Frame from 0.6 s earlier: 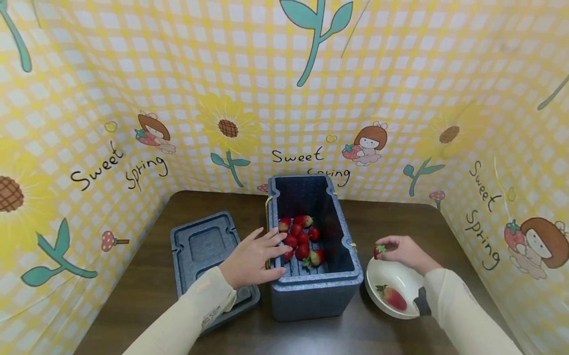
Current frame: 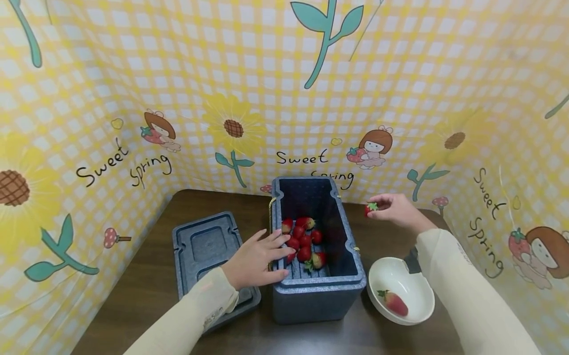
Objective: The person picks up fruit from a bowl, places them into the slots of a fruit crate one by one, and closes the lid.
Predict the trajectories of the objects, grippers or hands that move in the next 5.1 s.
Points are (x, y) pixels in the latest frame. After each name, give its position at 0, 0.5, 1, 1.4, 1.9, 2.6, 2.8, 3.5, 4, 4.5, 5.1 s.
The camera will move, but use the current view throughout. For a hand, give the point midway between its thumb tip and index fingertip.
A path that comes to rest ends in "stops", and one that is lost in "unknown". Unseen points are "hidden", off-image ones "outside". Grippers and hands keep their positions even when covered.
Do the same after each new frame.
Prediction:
small red strawberry: (371, 209) (352, 191) (336, 179) (317, 174) (301, 175) (296, 185) (295, 190) (290, 208) (286, 221) stops
right hand: (357, 209) (341, 189) (324, 177) (305, 172) (290, 173) (284, 184) (282, 189) (279, 195) (306, 183) (379, 225) (382, 282)

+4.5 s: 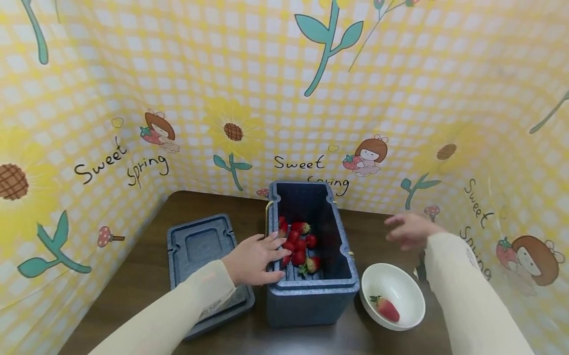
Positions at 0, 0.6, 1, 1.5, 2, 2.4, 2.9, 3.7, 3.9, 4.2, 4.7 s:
large red and yellow strawberry: (387, 309) (387, 309) (383, 310) (377, 304) (381, 269) (384, 242) (370, 201) (309, 187) (305, 191) (299, 203) (291, 225)
right hand: (373, 230) (375, 287) (368, 304) (363, 305) unknown

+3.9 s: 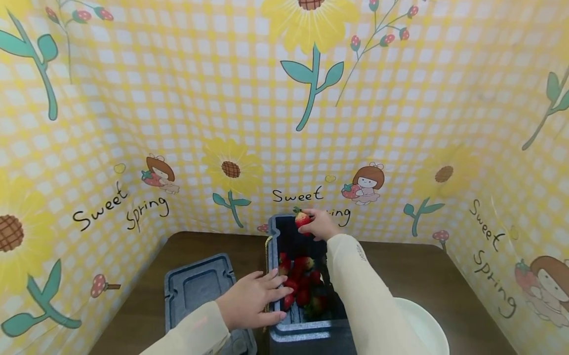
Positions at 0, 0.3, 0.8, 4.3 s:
large red and yellow strawberry: (303, 220) (299, 233) (292, 257) (292, 257)
blue-gray foam crate lid: (206, 311) (206, 311) (206, 311) (187, 315)
right hand: (291, 219) (289, 232) (292, 229) (219, 319)

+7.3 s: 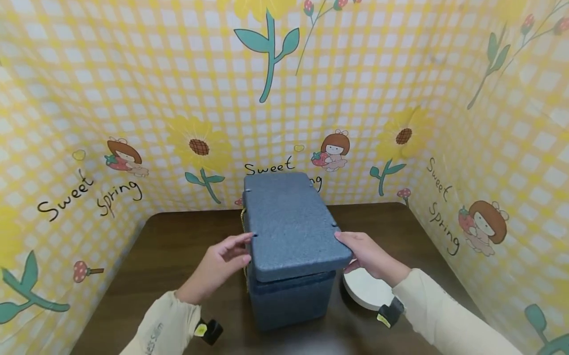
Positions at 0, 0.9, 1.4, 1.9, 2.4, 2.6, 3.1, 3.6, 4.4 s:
left hand: (244, 243) (247, 253) (275, 251) (275, 254) (261, 230) (263, 223) (264, 223) (259, 207) unknown
right hand: (323, 235) (314, 236) (284, 241) (283, 244) (283, 227) (281, 221) (280, 218) (279, 202) unknown

